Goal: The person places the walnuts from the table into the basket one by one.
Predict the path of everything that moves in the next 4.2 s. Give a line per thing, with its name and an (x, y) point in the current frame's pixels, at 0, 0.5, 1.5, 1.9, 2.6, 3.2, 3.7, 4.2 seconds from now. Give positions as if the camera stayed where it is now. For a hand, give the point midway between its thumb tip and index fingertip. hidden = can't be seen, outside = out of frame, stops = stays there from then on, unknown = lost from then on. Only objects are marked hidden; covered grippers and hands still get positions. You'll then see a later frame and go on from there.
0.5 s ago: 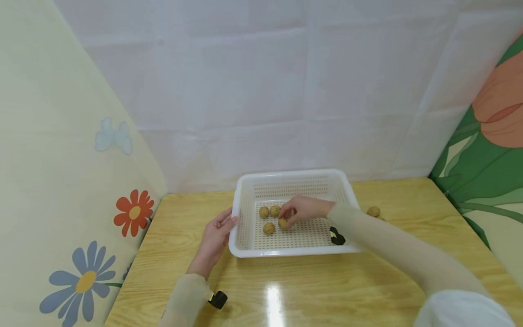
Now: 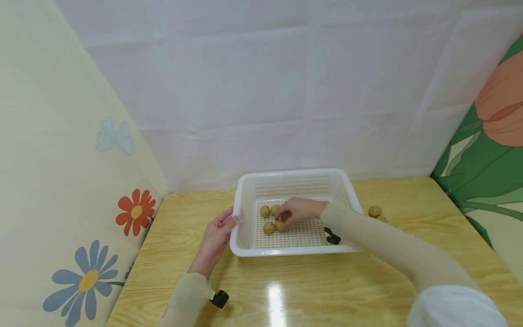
brown walnut: (380, 234) (380, 234) (380, 234) (380, 234) (379, 233) (381, 219) (368, 201) (334, 195)
right hand: (270, 225) (289, 207) (367, 210) (375, 230) (369, 232) (374, 217) (361, 201) (326, 196)

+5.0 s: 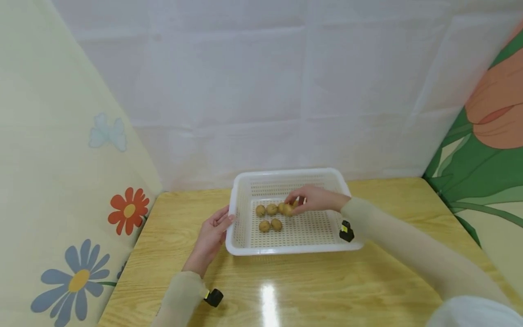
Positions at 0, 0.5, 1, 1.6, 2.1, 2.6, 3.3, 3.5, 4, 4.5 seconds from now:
brown walnut: (288, 209) (285, 221) stops
brown walnut: hidden (373, 218) (373, 218) (373, 218) (373, 218) (372, 219) (372, 210) (370, 202) (344, 194) (309, 190)
right hand: (279, 210) (275, 221) (285, 206) (324, 197) (358, 204) (365, 218) (364, 210) (360, 202) (334, 194) (300, 192)

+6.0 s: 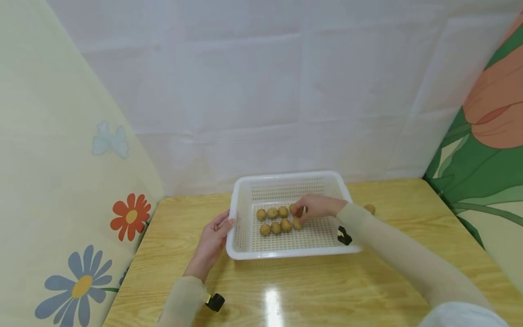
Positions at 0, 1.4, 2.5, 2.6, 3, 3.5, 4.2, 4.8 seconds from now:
brown walnut: (369, 209) (369, 209) (368, 208) (368, 206) (367, 196) (339, 182) (305, 191) (307, 211)
right hand: (287, 221) (355, 202) (358, 207) (358, 205) (356, 194) (329, 183) (295, 192) (297, 212)

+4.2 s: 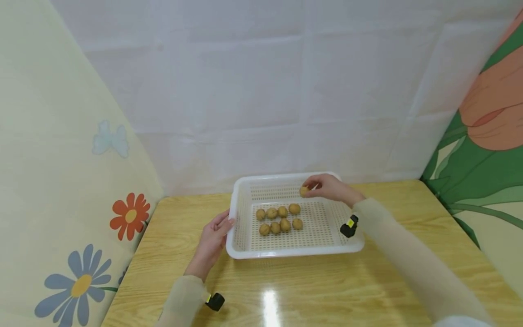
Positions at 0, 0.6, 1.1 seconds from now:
brown walnut: (304, 192) (306, 211) (305, 215)
right hand: (295, 192) (296, 212) (297, 208)

